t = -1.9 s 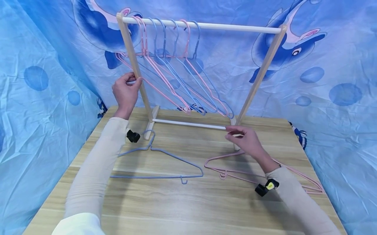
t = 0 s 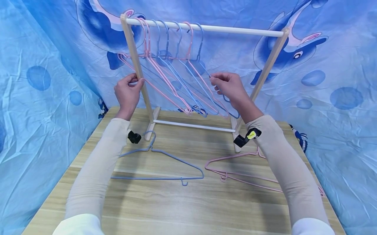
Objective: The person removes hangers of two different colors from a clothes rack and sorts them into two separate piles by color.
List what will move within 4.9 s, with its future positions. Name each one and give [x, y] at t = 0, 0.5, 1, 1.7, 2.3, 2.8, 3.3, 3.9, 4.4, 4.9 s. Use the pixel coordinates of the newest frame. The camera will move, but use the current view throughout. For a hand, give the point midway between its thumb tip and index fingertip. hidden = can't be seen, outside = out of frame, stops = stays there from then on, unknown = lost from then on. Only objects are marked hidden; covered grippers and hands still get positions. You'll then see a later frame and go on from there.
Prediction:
blue hanger: [204, 78] [210, 74] [220, 78] [227, 97] [218, 118] [202, 140] [180, 148] [161, 160] [155, 163] [154, 164]
right hand: [207, 77] [215, 74] [230, 81] [239, 99] [232, 117] [215, 133] [192, 142] [170, 152] [164, 157] [162, 158]

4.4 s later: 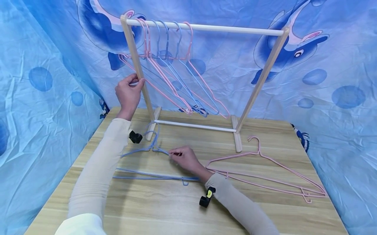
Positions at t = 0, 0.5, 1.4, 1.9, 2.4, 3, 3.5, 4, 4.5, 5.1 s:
right hand: [165, 156] [163, 158] [167, 157] [192, 145] [220, 134] [232, 110] [219, 87] [205, 80] [199, 80] [205, 74]

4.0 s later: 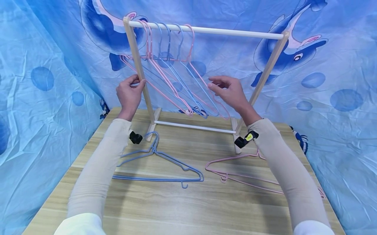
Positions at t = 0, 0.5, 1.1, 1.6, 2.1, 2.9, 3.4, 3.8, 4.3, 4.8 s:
pink hanger: [196, 80] [196, 80] [199, 76] [211, 71] [233, 88] [258, 121] [267, 135] [269, 149] [265, 163] [262, 169]
right hand: [206, 81] [200, 82] [206, 76] [225, 77] [250, 92] [276, 125] [286, 141] [289, 154] [286, 165] [283, 170]

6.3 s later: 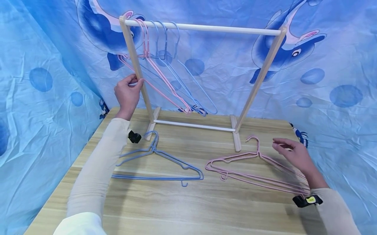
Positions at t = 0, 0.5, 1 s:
right hand: [273, 144] [252, 111] [220, 87]

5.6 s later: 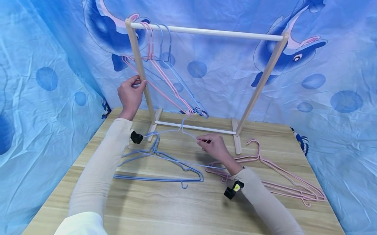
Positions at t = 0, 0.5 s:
pale blue hanger: [180, 146] [163, 155]
right hand: [193, 141] [176, 148]

